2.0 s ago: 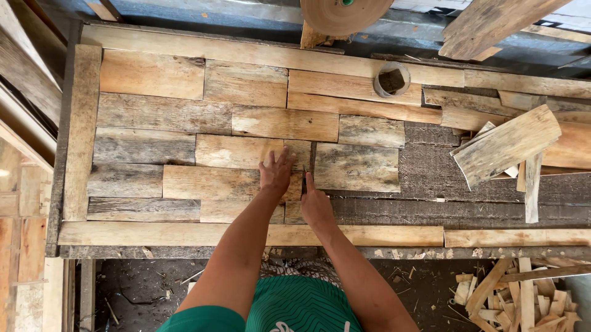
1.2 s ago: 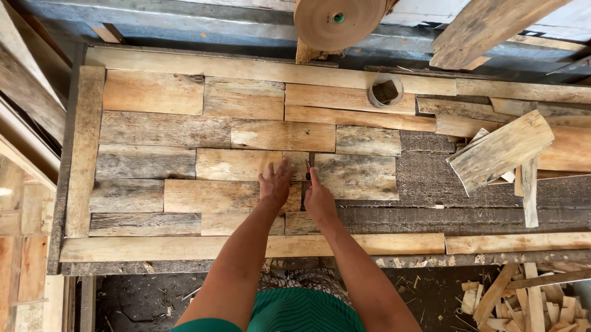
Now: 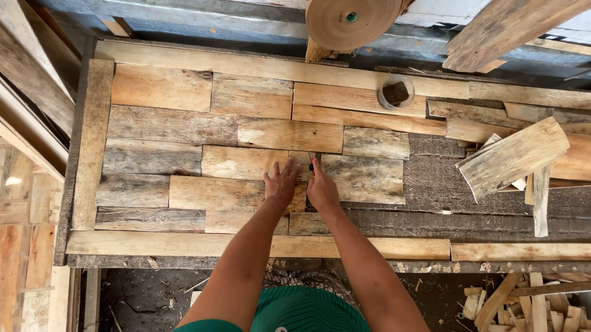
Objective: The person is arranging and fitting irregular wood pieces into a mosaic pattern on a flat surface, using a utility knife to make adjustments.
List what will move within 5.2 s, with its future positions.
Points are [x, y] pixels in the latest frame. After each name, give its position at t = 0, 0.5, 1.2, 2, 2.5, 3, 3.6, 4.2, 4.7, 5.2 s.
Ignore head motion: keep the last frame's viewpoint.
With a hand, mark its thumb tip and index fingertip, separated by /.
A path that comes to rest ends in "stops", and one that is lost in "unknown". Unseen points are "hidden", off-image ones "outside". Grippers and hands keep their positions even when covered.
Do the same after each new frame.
red utility knife: [312, 165] [310, 164] [308, 180] [309, 196] [316, 179] [311, 166] [312, 166] [308, 184] [313, 199] [313, 168]
right hand: [311, 178]/[317, 158] [310, 176]/[314, 157] [309, 194]/[314, 172] [309, 210]/[315, 189] [316, 193]/[319, 175] [311, 177]/[316, 158] [310, 177]/[317, 159] [307, 201]/[313, 177] [312, 210]/[317, 190] [312, 181]/[318, 162]

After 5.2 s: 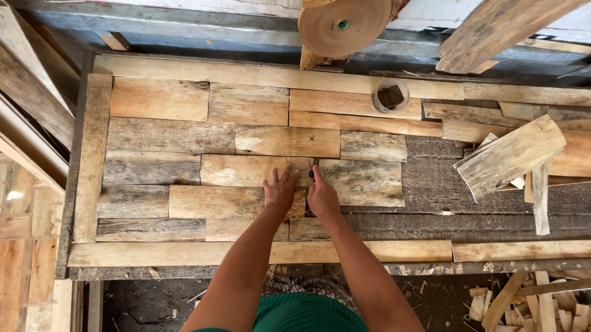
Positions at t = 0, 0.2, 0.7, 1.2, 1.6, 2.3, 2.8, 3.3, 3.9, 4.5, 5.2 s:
red utility knife: [312, 172] [310, 170] [308, 171] [307, 199] [315, 203] [312, 171] [309, 172] [308, 195] [316, 189] [311, 171] [312, 171]
right hand: [312, 185]/[317, 165] [310, 182]/[315, 162] [307, 183]/[313, 163] [306, 218]/[314, 195] [315, 214]/[319, 193] [312, 183]/[317, 163] [308, 185]/[314, 165] [308, 211]/[314, 186] [316, 205]/[321, 184] [311, 183]/[316, 164] [311, 183]/[317, 164]

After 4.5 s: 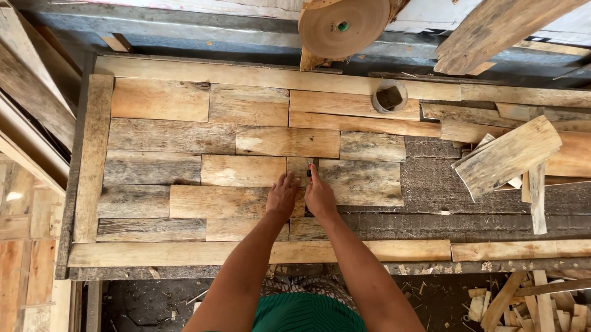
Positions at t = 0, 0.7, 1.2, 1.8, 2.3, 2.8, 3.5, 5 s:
red utility knife: [309, 172] [310, 171] [307, 189] [307, 199] [308, 203] [314, 182] [310, 171] [307, 198]
right hand: [310, 184]/[314, 164] [310, 183]/[315, 164] [307, 202]/[313, 181] [306, 216]/[313, 192] [308, 219]/[314, 196] [314, 198]/[320, 178] [311, 184]/[316, 164] [307, 216]/[313, 193]

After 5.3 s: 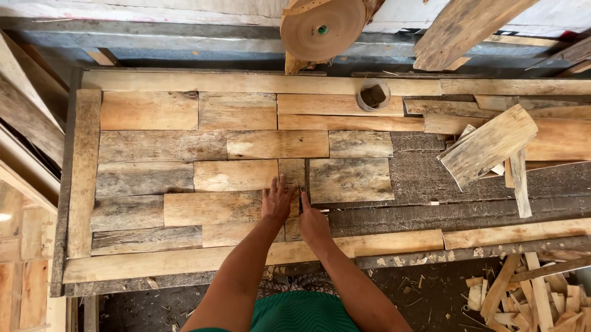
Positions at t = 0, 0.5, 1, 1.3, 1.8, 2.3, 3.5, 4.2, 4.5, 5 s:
red utility knife: [301, 200] [305, 204] [302, 186] [300, 190] [300, 201] [318, 194] [332, 196] stops
narrow pale wood offcut: hidden hidden hidden hidden [302, 173] [302, 173] [301, 169] [323, 103] [334, 79] hidden
left hand: [285, 201]/[294, 183] [284, 203]/[294, 183] [283, 203]/[293, 184] [282, 203]/[293, 184] [284, 204]/[293, 184] [284, 203]/[294, 183] [283, 191]/[288, 183] [298, 142]/[293, 128] [299, 146]/[289, 135] [294, 149]/[292, 135]
right hand: [302, 217]/[306, 193] [304, 220]/[308, 197] [301, 198]/[306, 177] [300, 203]/[305, 180] [300, 217]/[305, 193] [315, 206]/[320, 192] [302, 179]/[305, 171] [321, 108]/[324, 107] [328, 84]/[329, 84] [339, 123]/[337, 119]

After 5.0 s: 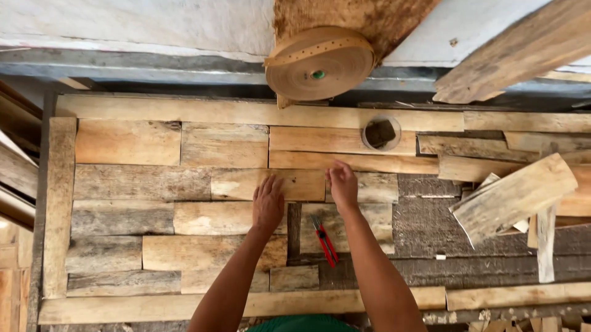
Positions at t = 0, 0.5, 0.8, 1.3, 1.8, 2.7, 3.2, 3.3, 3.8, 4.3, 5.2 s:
red utility knife: [325, 242] [320, 226] [331, 234] [384, 226] [385, 224] [385, 229] [382, 226] [382, 226] [393, 230] [312, 217] [292, 202]
wide dark-mottled wood piece: [346, 228] [346, 228] [346, 228] [343, 227] [340, 224] [336, 226] [333, 223] [333, 223] [341, 225] [344, 236] [344, 236]
left hand: [282, 194]/[280, 177] [279, 234]/[280, 221] [283, 246]/[283, 234] [281, 241]/[282, 228] [285, 238]/[287, 224] [302, 255]/[289, 224] [301, 254]/[289, 221] [301, 252]/[289, 220] [292, 239]/[286, 219] [277, 235]/[279, 208] [274, 230]/[279, 206]
right hand: [334, 166]/[333, 159] [314, 242]/[324, 227] [322, 246]/[331, 235] [378, 232]/[387, 226] [382, 231]/[392, 223] [378, 235]/[383, 229] [375, 232]/[379, 228] [376, 231]/[380, 228] [387, 236]/[392, 231] [310, 225]/[311, 214] [291, 210]/[296, 204]

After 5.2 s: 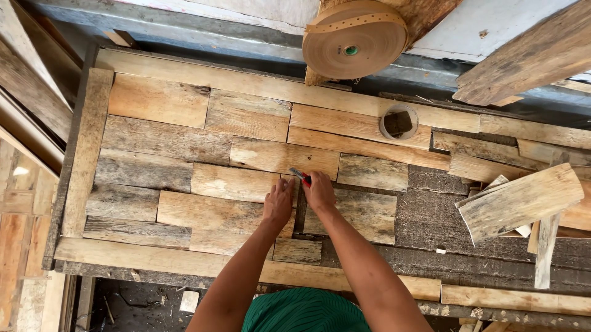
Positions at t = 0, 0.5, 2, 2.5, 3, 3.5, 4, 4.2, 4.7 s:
red utility knife: [304, 178] [346, 159] [391, 210] [389, 205] [388, 203] [388, 202] [388, 201] [389, 201] [384, 212]
wide dark-mottled wood piece: [351, 215] [351, 215] [344, 211] [340, 208] [340, 208] [340, 207] [340, 206] [341, 206] [336, 208]
left hand: [284, 200]/[292, 178] [288, 195]/[290, 179] [304, 238]/[300, 196] [301, 232]/[299, 195] [301, 232]/[294, 195] [301, 233]/[295, 196] [303, 232]/[295, 195] [310, 224]/[295, 192] [326, 221]/[326, 197]
right hand: [303, 183]/[308, 178] [336, 148]/[335, 150] [385, 208]/[385, 208] [381, 204]/[385, 204] [379, 202]/[382, 200] [380, 201]/[384, 198] [380, 201]/[386, 197] [380, 202]/[385, 200] [380, 210]/[389, 203]

